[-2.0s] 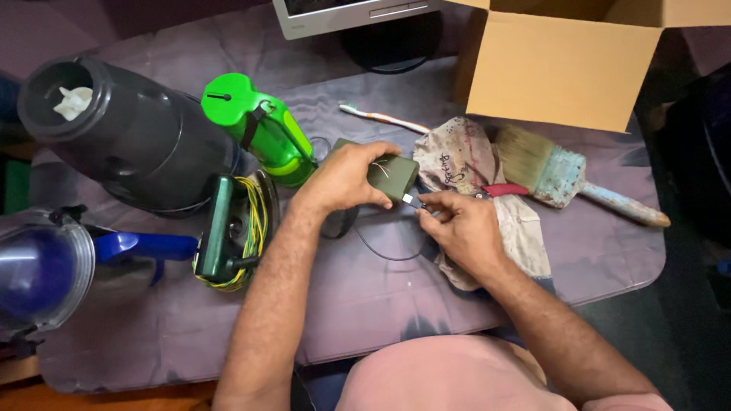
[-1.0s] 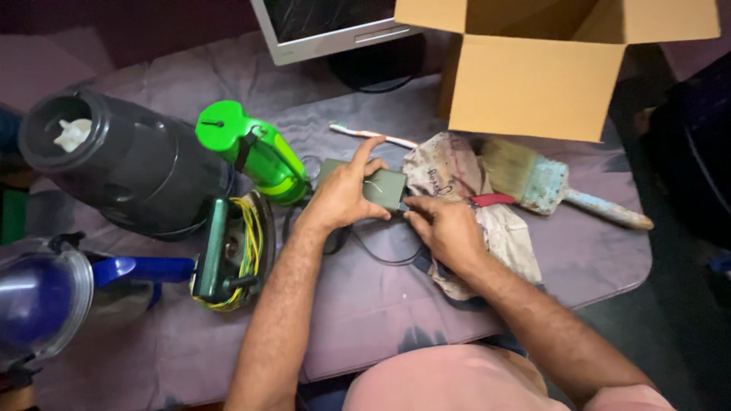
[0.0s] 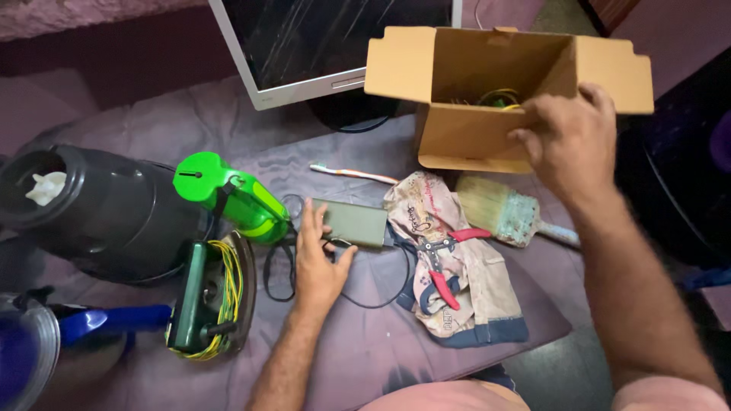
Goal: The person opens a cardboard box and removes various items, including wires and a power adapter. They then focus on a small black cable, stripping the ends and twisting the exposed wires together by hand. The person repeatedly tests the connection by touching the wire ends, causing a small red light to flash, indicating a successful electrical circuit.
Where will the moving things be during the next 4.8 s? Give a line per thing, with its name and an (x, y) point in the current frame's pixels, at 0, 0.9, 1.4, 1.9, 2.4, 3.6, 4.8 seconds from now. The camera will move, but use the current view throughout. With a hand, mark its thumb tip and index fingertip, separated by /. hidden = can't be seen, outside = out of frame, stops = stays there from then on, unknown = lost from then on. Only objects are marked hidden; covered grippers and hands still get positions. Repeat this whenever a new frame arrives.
cardboard box: (497, 94) (512, 155) (518, 151) (509, 162) (515, 160) (491, 163) (494, 150)
yellow cord with plug: (499, 100) (506, 155) (506, 153) (514, 159) (514, 155) hidden (496, 145)
short thin silver wire: (347, 239) (335, 269) hidden hidden hidden hidden hidden
left hand: (355, 249)/(306, 199) (331, 289)/(290, 248) (331, 298)/(243, 286) (440, 284)/(396, 241) (427, 173)/(410, 137) (417, 189)/(402, 154) (417, 176)/(403, 119)
right hand: (515, 134)/(529, 117) (526, 208)/(515, 209) (532, 214)/(518, 214) (518, 214)/(511, 211) (502, 221)/(506, 208) (476, 180)/(465, 175) (502, 179)/(497, 159)

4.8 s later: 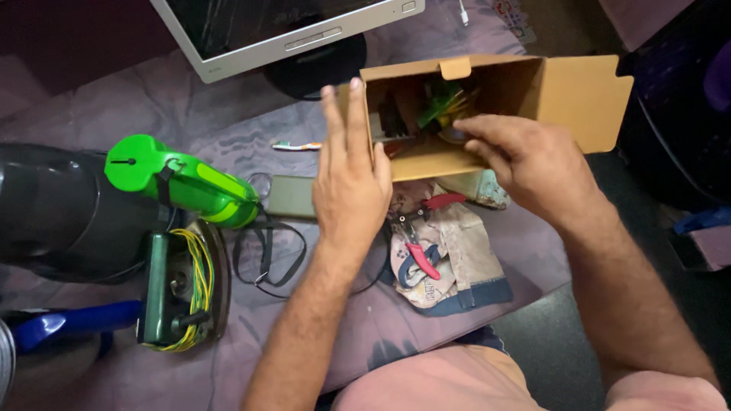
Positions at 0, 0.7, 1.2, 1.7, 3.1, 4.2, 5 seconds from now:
cardboard box: (457, 114) (442, 89) (343, 146) (375, 99) (359, 102) (325, 107) (461, 79)
yellow cord with plug: (459, 108) hidden hidden hidden hidden hidden (380, 181)
left hand: (378, 149)/(352, 86) (315, 214)/(272, 161) (329, 234)/(302, 195) (308, 131)/(282, 106) (279, 26)/(273, 71) (191, 98)/(207, 131) (272, 48)/(310, 62)
right hand: (468, 146)/(461, 124) (492, 150)/(488, 132) (416, 140)/(399, 125) (434, 108)/(414, 105) (451, 109)/(438, 107) (460, 125)/(451, 108) (606, 67)/(590, 35)

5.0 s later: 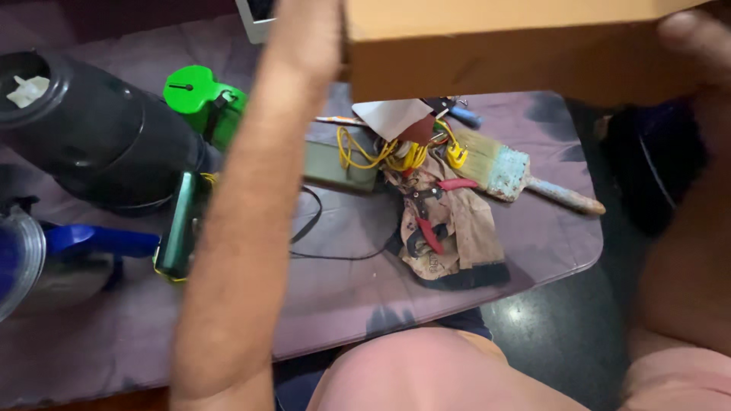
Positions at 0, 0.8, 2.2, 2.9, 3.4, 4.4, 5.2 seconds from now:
cardboard box: (514, 40) (606, 57) (536, 58) (534, 59) (452, 64) stops
white folded paper: (391, 116) (391, 116) (367, 96) (338, 103) (346, 105) (334, 110) (334, 110)
reddish sandpaper scrap: (420, 129) (420, 129) (384, 104) (364, 120) (369, 113) stops
left hand: outside/(373, 12) (485, 188)/(484, 173) (364, 119)/(371, 93) (346, 144)/(337, 99) (390, 157)/(382, 139) (384, 148)/(393, 147) (398, 138)/(397, 150)
right hand: (655, 28)/(641, 5) (624, 65)/(624, 53) (558, 68)/(574, 44) (607, 83)/(589, 46) (417, 181)/(415, 147) (418, 172)/(420, 131) (428, 148)/(433, 138)

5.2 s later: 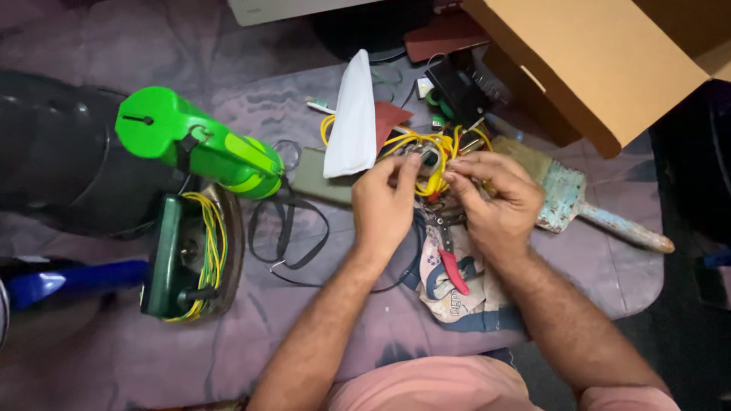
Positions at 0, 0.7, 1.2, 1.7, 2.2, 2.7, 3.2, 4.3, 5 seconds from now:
small metal thermostat part: (425, 159) (380, 169) stops
short thin silver wire: hidden hidden (316, 319) (300, 286) (284, 254) (331, 238) stops
left hand: (414, 158)/(412, 166) (372, 271)/(363, 246) (303, 325)/(308, 318) (289, 304)/(283, 285) (278, 262)/(270, 256) (318, 247)/(320, 239) (319, 241)/(320, 240) (324, 244)/(326, 240) (325, 243)/(327, 236)
right hand: (450, 175)/(457, 165) (395, 255)/(392, 243) (328, 320)/(324, 312) (321, 292)/(316, 282) (324, 234)/(318, 223) (357, 219)/(354, 209) (354, 234)/(353, 223) (352, 229)/(348, 220) (349, 234)/(346, 224)

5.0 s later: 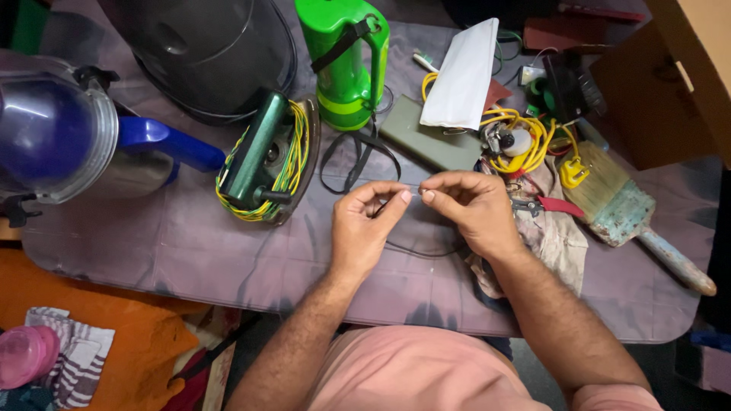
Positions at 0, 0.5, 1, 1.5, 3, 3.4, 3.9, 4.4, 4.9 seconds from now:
left hand: (406, 196)/(408, 190) (397, 188)/(403, 177) (391, 186)/(391, 178) (393, 184)/(397, 177) (405, 187)/(411, 176) (410, 190)/(416, 184) (414, 188)/(417, 182) stops
right hand: (428, 196)/(426, 186) (442, 184)/(439, 174) (450, 174)/(452, 166) (449, 175)/(452, 167) (448, 185)/(451, 175) (437, 185)/(441, 177) (438, 183)/(440, 177) (444, 181)/(450, 174) (442, 183)/(445, 173)

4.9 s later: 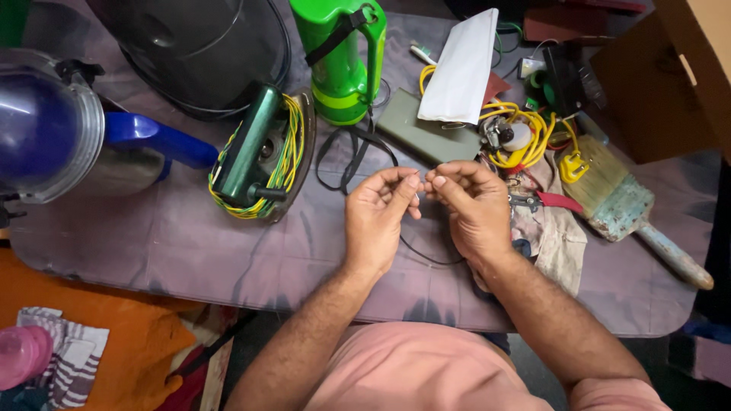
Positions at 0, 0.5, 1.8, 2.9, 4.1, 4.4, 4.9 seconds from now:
right hand: (441, 179)/(444, 169) (438, 183)/(441, 174) (437, 180)/(440, 172) (438, 179)/(450, 166) (439, 182)/(465, 167) (438, 182)/(461, 169) (436, 180)/(456, 167)

